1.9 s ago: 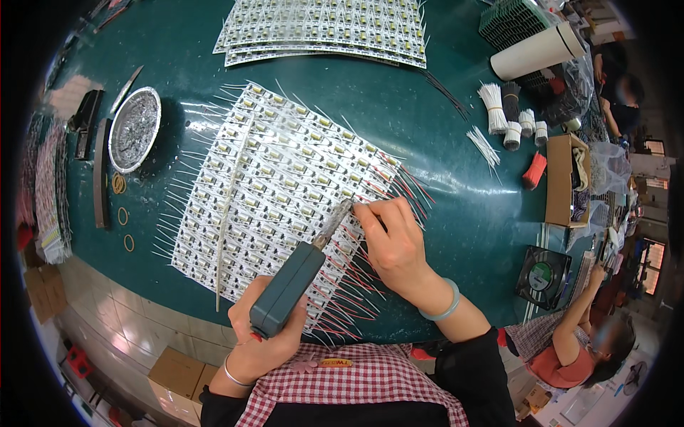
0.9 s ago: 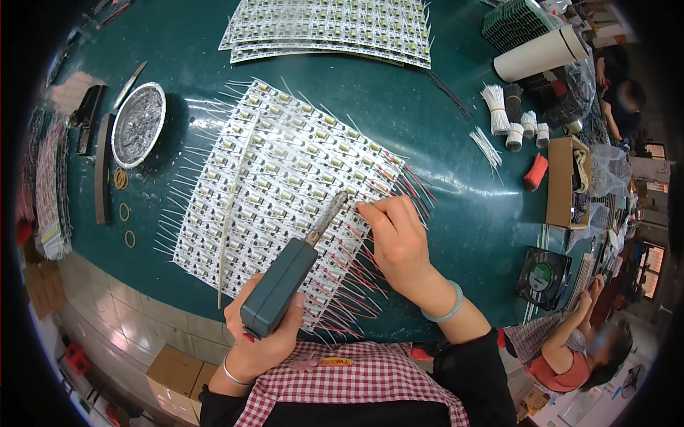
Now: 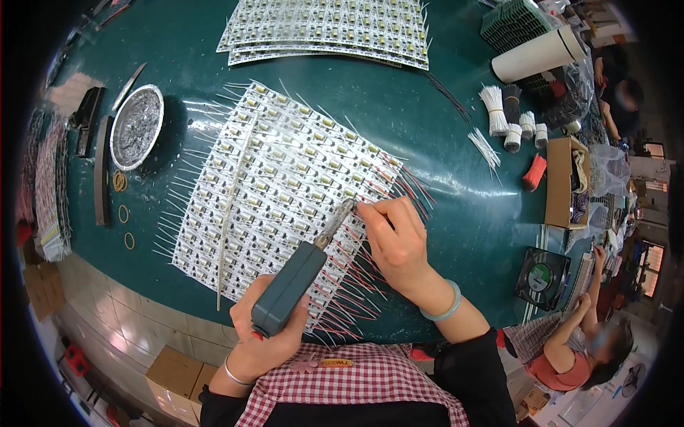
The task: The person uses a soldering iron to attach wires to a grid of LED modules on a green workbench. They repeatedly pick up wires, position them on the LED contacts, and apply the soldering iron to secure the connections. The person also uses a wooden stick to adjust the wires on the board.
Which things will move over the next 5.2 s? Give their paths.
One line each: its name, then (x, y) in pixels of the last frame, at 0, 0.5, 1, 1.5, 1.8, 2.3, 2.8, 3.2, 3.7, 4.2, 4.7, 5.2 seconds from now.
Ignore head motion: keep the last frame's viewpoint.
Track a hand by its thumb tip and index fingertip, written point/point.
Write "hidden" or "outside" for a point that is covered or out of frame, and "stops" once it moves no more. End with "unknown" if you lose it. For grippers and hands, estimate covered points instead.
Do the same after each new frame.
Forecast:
dark green soldering gun: (298, 274) (293, 274) (279, 278) (274, 281) (283, 284) (289, 285) (293, 285) (292, 286) (264, 282) (275, 294) (283, 297) (288, 296)
left hand: (301, 298)/(292, 287) (297, 301)/(288, 286) (293, 305)/(283, 287) (290, 306)/(281, 296) (295, 310)/(287, 297) (295, 308)/(289, 295) (296, 309)/(291, 299) (294, 309)/(289, 297) (279, 311)/(269, 299) (285, 318)/(277, 306) (288, 318)/(282, 310) (291, 318)/(285, 311)
right hand: (373, 225)/(364, 205) (373, 227)/(365, 205) (389, 232)/(383, 216) (370, 235)/(362, 222) (365, 232)/(359, 218) (365, 234)/(358, 218) (365, 234)/(358, 219) (367, 233)/(358, 219) (419, 261)/(417, 253) (359, 242)/(353, 231) stops

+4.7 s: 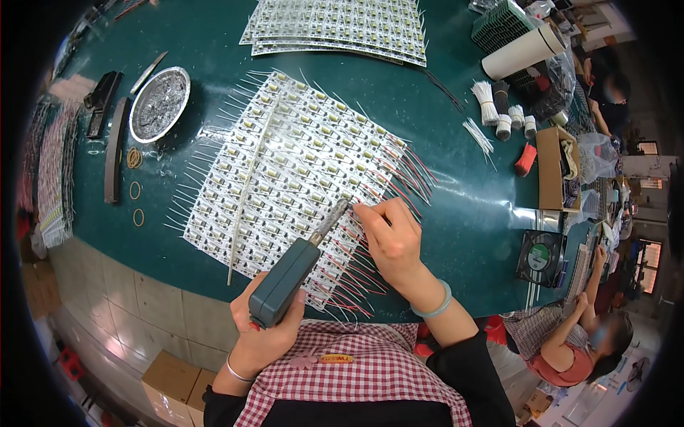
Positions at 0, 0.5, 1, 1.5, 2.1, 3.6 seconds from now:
dark green soldering gun: (295, 270) (300, 269) (298, 269) (272, 271) (267, 271) (280, 285)
left hand: (300, 292)/(294, 283) (302, 293)/(297, 285) (301, 291)/(297, 287) (290, 298)/(283, 290) (285, 297)/(276, 288) (288, 309)/(283, 298)
right hand: (367, 220)/(360, 206) (367, 219)/(359, 205) (367, 220)/(360, 206) (367, 219)/(360, 207) (399, 235)/(397, 228) (361, 231)/(355, 222)

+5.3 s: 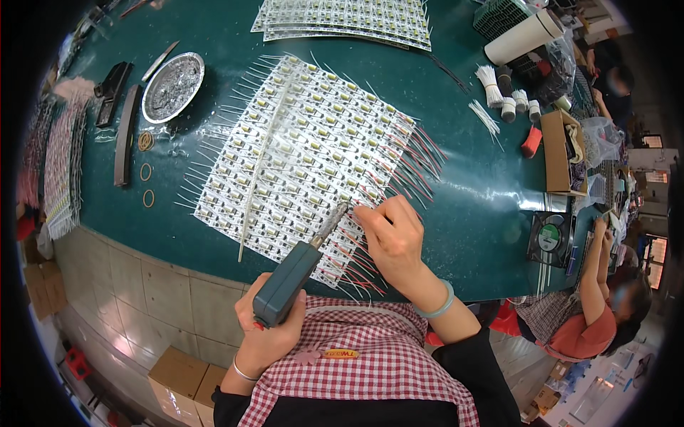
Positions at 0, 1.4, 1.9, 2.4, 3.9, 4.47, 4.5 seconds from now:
dark green soldering gun: (297, 271) (299, 272) (298, 273) (207, 246) (287, 279) (294, 280) (295, 280)
left hand: (299, 292)/(295, 284) (304, 295)/(299, 285) (301, 296)/(297, 288) (232, 272)/(210, 258) (294, 302)/(287, 291) (297, 302)/(291, 296) (298, 303)/(292, 297)

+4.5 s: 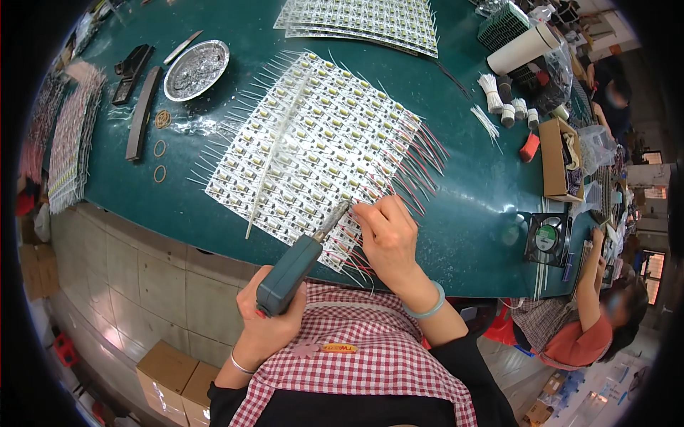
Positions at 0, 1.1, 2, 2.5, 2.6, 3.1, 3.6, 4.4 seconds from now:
dark green soldering gun: (299, 263) (301, 267) (294, 269) (286, 269) (287, 270) (297, 267) (295, 269) (280, 270)
right hand: (360, 214)/(360, 209) (361, 214)/(359, 208) (360, 214)/(359, 209) (379, 223)/(381, 218) (367, 216)/(369, 211) (361, 212)/(361, 207) (361, 212)/(360, 207) (402, 234)/(403, 228)

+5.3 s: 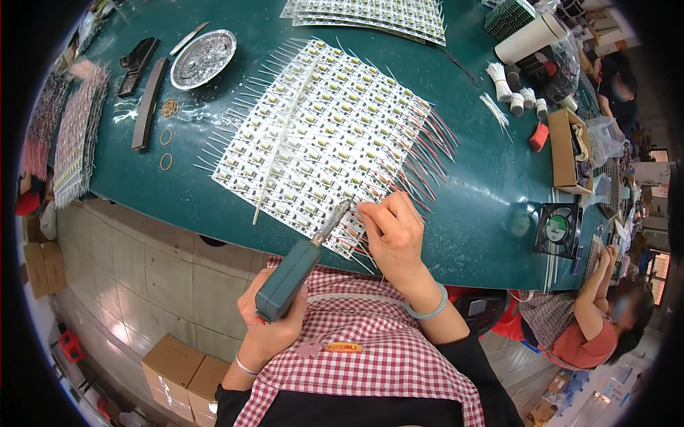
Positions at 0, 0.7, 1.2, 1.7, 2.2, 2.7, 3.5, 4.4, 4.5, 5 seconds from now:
dark green soldering gun: (297, 267) (292, 270) (286, 276) (284, 282) (292, 282) (281, 285) (236, 234) (254, 220) (252, 223) (255, 259)
thin black wires: (462, 68) (462, 68) (462, 68) (462, 68) (462, 68) (462, 68) (462, 68) (451, 65) (455, 65) (449, 104)
left hand: (300, 291)/(294, 280) (298, 290)/(294, 281) (295, 299)/(289, 282) (292, 303)/(285, 289) (295, 300)/(289, 288) (291, 304)/(287, 292) (262, 265)/(238, 244) (281, 247)/(260, 227) (279, 250)/(257, 230) (278, 284)/(259, 263)
right hand: (364, 213)/(364, 207) (364, 213)/(364, 208) (403, 237)/(405, 231) (356, 226)/(356, 222) (356, 224)/(356, 220) (355, 223)/(355, 221) (463, 109)/(465, 106) (456, 68)/(458, 70) (460, 66)/(461, 67) (464, 110)/(463, 112)

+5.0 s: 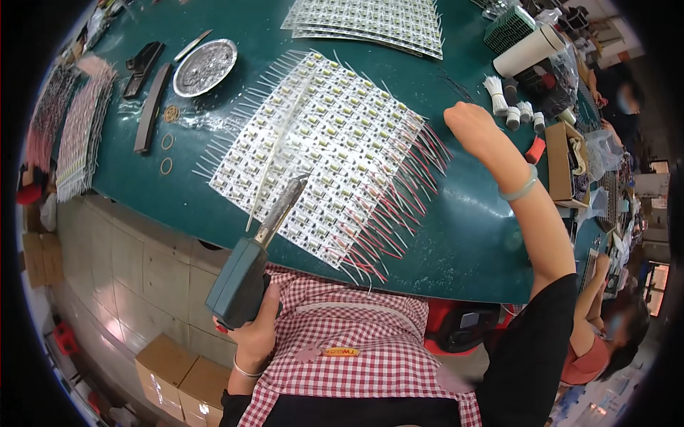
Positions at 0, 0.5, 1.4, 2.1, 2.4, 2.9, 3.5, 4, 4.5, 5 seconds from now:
dark green soldering gun: (247, 265) (250, 279) (276, 301) (280, 300) (282, 300) (271, 303) (276, 299) (272, 298) (275, 298) (280, 298)
thin black wires: (442, 117) (382, 173) (330, 242) stops
left hand: (269, 289)/(250, 268) (275, 303)/(258, 284) (284, 323)/(277, 308) (286, 318)/(279, 308) (287, 319)/(279, 312) (280, 322)/(274, 309) (284, 319)/(279, 307) stops
right hand: (458, 123)/(457, 125) (407, 175)/(393, 171) (343, 248)/(338, 240) (346, 249)/(338, 238) (346, 249)/(338, 239) (346, 248)/(337, 239) (346, 250)/(336, 240) (346, 253)/(336, 239) (344, 247)/(338, 240) (343, 248)/(338, 239)

